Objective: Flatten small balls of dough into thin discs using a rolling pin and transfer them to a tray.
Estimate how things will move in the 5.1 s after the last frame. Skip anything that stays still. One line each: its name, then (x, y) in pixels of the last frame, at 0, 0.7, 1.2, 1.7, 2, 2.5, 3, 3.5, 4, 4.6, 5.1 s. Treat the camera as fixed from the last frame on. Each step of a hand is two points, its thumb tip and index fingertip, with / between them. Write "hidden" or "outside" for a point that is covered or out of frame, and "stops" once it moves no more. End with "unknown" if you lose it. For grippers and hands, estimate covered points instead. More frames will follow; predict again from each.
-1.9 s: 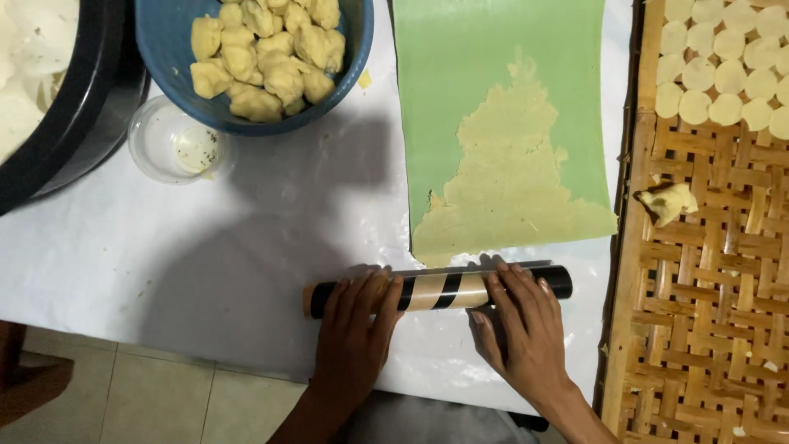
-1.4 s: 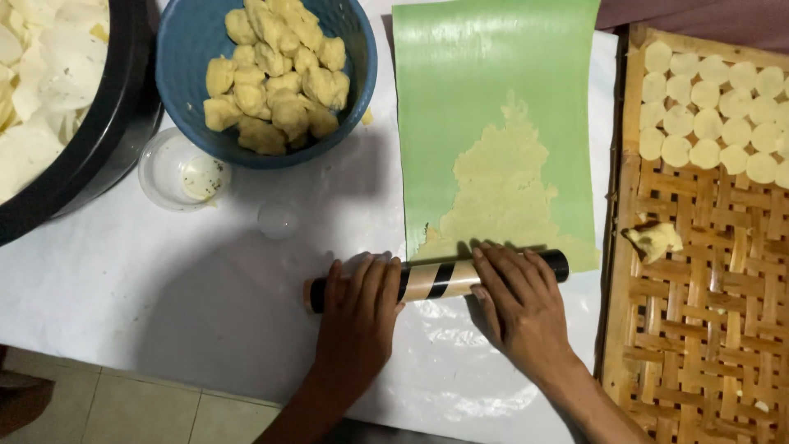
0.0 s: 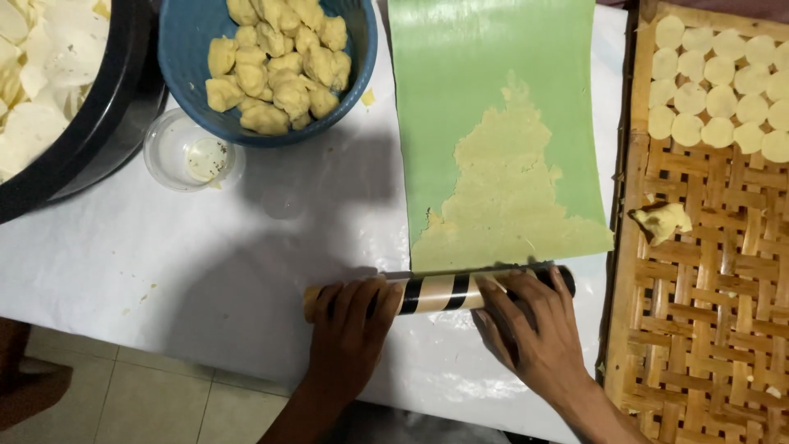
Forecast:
wooden rolling pin with black stripes: (440, 294) (449, 211) (446, 194) (443, 180) (435, 177) (425, 172) (427, 173) (430, 171) (434, 170) stops
left hand: (374, 306)/(396, 290) (427, 194)/(395, 153) (431, 165)/(394, 126) (457, 196)/(408, 177) (449, 184)/(403, 165) (437, 168)/(394, 157) (438, 167)/(393, 155) (440, 167)/(396, 152) (444, 165)/(398, 149) stops
right hand: (484, 311)/(489, 279) (475, 173)/(473, 125) (464, 136)/(479, 87) (515, 301)/(511, 299) (490, 281)/(480, 280) (467, 283)/(456, 282) (457, 267)/(481, 300) (464, 265)/(452, 274) (428, 265)/(423, 272) (459, 263)/(451, 251) (457, 214)/(457, 208)

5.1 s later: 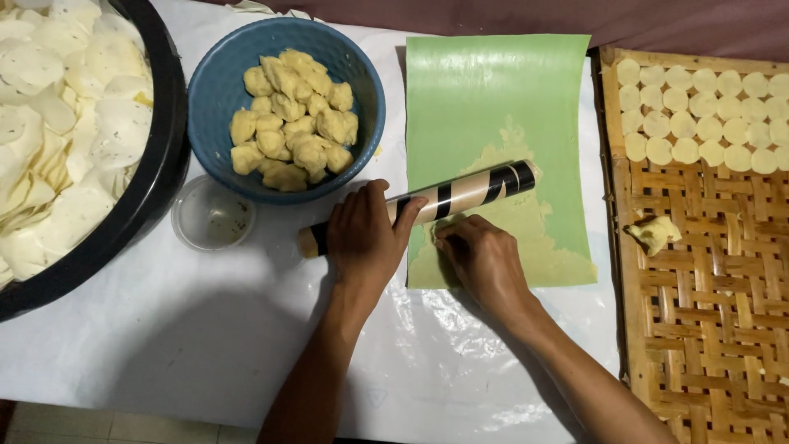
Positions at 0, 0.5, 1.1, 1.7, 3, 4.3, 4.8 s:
wooden rolling pin with black stripes: (419, 207) (428, 200) (417, 215) (433, 292) (441, 238) (401, 195) (399, 198)
green plastic sheet: (497, 158) (497, 158) (495, 190) (512, 202) stops
flattened sheet of yellow dough: (518, 228) (518, 228) (497, 247) (523, 263) stops
lump of leftover dough: (655, 233) (655, 233) (655, 233) (655, 233) (655, 233) (656, 234) (672, 229)
left hand: (427, 201)/(384, 189) (427, 226)/(400, 194) (436, 262)/(407, 235) (410, 286)/(419, 271) (442, 237)/(420, 213) (419, 236)/(378, 219) (412, 234)/(385, 233)
right hand: (440, 247)/(440, 241) (469, 283)/(464, 269) (556, 193)/(584, 153) (464, 297)/(465, 250) (484, 140)/(490, 110) (665, 255)/(658, 237) (687, 239)/(684, 224)

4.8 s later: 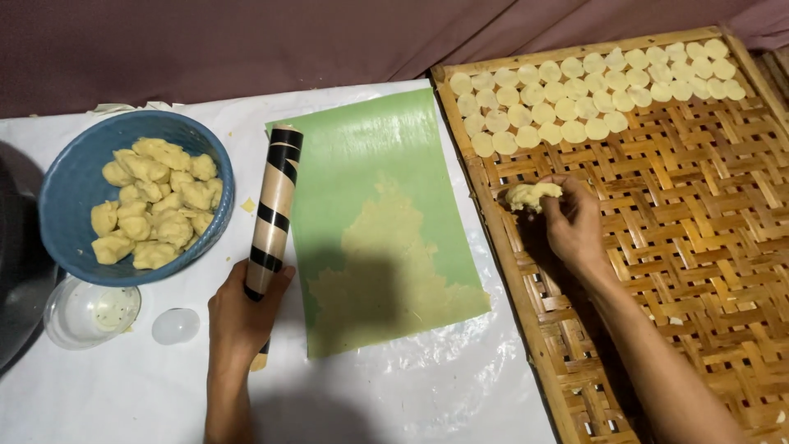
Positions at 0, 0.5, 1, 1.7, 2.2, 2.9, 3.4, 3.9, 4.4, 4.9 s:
wooden rolling pin with black stripes: (269, 239) (271, 236) (266, 239) (283, 255) (272, 258) (281, 258) (280, 257) (274, 256) (280, 257) (283, 258)
lump of leftover dough: (531, 196) (533, 199) (521, 234) stops
small piece of dough: hidden hidden hidden (396, 295) (326, 312) (325, 306) (332, 297) (331, 299) (321, 315) (322, 316)
left hand: (287, 270)/(269, 276) (290, 267)/(273, 279) (287, 267)/(273, 269) (286, 281)/(298, 291) (282, 281)/(290, 302) (288, 283)/(299, 295) (288, 281)/(300, 292) (286, 279)/(291, 300) (288, 280)/(299, 294) (292, 282)/(303, 294)
right hand: (547, 201)/(541, 189) (556, 203)/(542, 193) (561, 264)/(536, 233) (413, 292)/(410, 280) (335, 313)/(329, 306) (324, 319)/(334, 304) (361, 314)/(335, 291) (355, 318)/(344, 309) (333, 340)/(328, 330) (344, 338)/(329, 311)

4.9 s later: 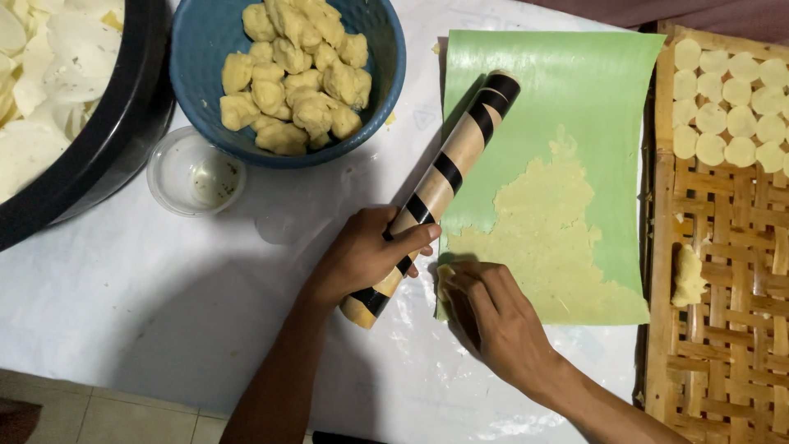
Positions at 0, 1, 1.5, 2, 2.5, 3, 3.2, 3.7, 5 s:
wooden rolling pin with black stripes: (432, 196) (447, 278) (441, 273) (442, 294) (442, 286) (448, 259) (446, 246) (444, 271) (448, 228)
small piece of dough: (445, 274) (441, 249) (440, 237) (440, 237) (440, 237) hidden hidden hidden hidden
left hand: (438, 229)/(433, 243) (410, 267)/(416, 253) (435, 270)/(418, 219) (428, 325)/(414, 261) (435, 314)/(420, 245) (405, 258)/(417, 230) (437, 261)/(411, 196) (427, 293)/(411, 235) (436, 231)/(417, 179)
right hand: (452, 303)/(453, 272) (514, 337)/(496, 309) (471, 281)/(480, 226) (470, 329)/(484, 273) (449, 312)/(481, 247) (467, 277)/(479, 229) (465, 258)/(475, 198) (474, 296)/(486, 241) (469, 235)/(475, 185)

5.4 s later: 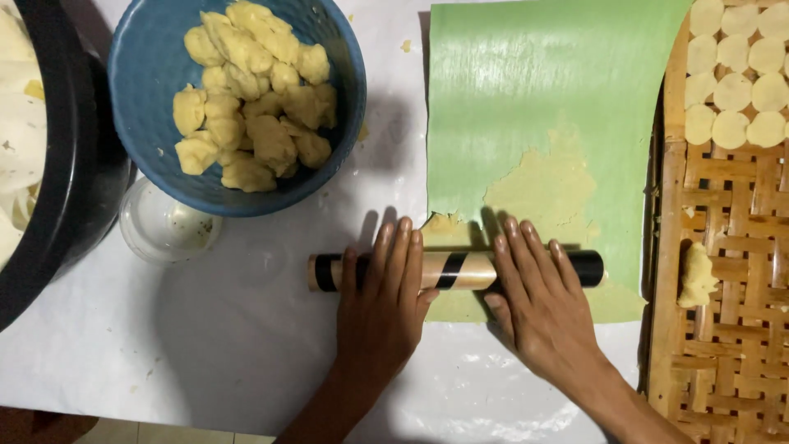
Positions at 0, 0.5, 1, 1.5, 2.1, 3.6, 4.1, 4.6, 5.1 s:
wooden rolling pin with black stripes: (455, 270) (456, 273) (455, 311) (462, 255) (464, 330) (463, 296) (467, 229) (485, 197) (481, 248)
green plastic sheet: (542, 158) (542, 158) (542, 158) (542, 158) (538, 229) (538, 205) stops
flattened sheet of yellow dough: (542, 216) (542, 216) (542, 216) (542, 216) (537, 301) (518, 319) stops
left hand: (436, 287)/(417, 232) (444, 270)/(417, 212) (411, 332)/(424, 300) (458, 236)/(427, 171) (419, 329)/(422, 313) (426, 325)/(415, 287) (450, 222)/(422, 165) (475, 119)/(441, 55) (421, 278)/(424, 252)
right hand: (487, 297)/(498, 237) (482, 287)/(500, 218) (506, 339)/(499, 306) (480, 215)/(500, 141) (492, 119)/(483, 68) (492, 276)/(525, 209) (475, 218)/(494, 157) (539, 69)/outside (514, 246)/(525, 215)

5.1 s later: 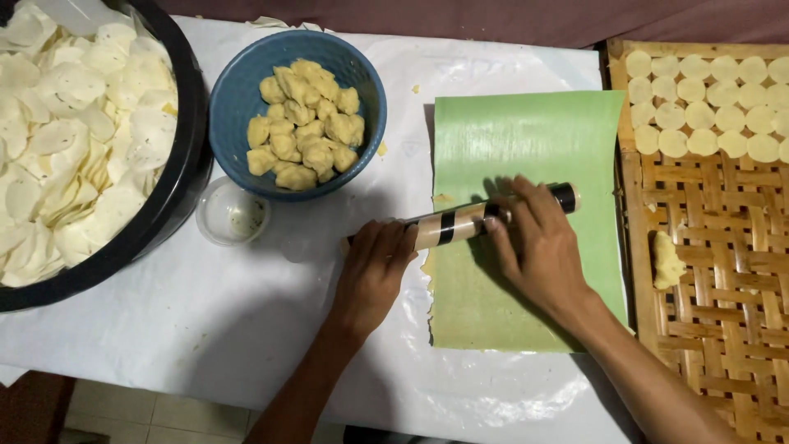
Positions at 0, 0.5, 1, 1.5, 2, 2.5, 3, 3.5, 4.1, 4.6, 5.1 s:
wooden rolling pin with black stripes: (461, 223) (452, 162) (460, 145) (469, 281) (463, 239) (457, 210) (467, 268) (460, 232) (452, 239) (452, 283) (445, 280)
left hand: (415, 250)/(416, 227) (432, 147)/(405, 114) (429, 169)/(423, 132) (433, 301)/(429, 265) (445, 224)/(415, 173) (437, 158)/(403, 115) (452, 283)/(421, 233) (444, 208)/(426, 169) (439, 258)/(420, 219) (421, 314)/(408, 294) (434, 316)/(417, 309)
right hand: (488, 222)/(494, 198) (471, 135)/(481, 104) (514, 58)/(520, 40) (481, 294)/(487, 245) (468, 224)/(481, 172) (467, 155)/(482, 111) (481, 277)/(492, 227) (465, 224)/(478, 174) (489, 218)/(493, 210) (447, 281)/(450, 265) (397, 229)/(399, 211)

